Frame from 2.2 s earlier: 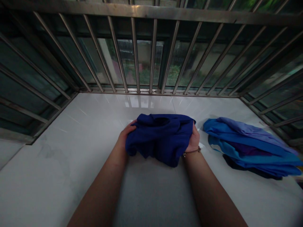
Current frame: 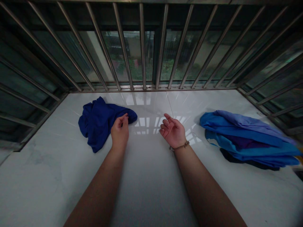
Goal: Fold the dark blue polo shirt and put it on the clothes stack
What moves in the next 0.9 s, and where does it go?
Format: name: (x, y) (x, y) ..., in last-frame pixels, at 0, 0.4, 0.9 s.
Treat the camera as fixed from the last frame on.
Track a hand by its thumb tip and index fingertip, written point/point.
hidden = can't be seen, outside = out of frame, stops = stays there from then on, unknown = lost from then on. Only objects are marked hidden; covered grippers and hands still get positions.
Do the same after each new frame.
left hand: (127, 117)/(127, 117) (134, 118)/(134, 125) (135, 117)/(133, 124)
right hand: (170, 118)/(166, 115) (176, 115)/(178, 115) (222, 119)/(226, 119)

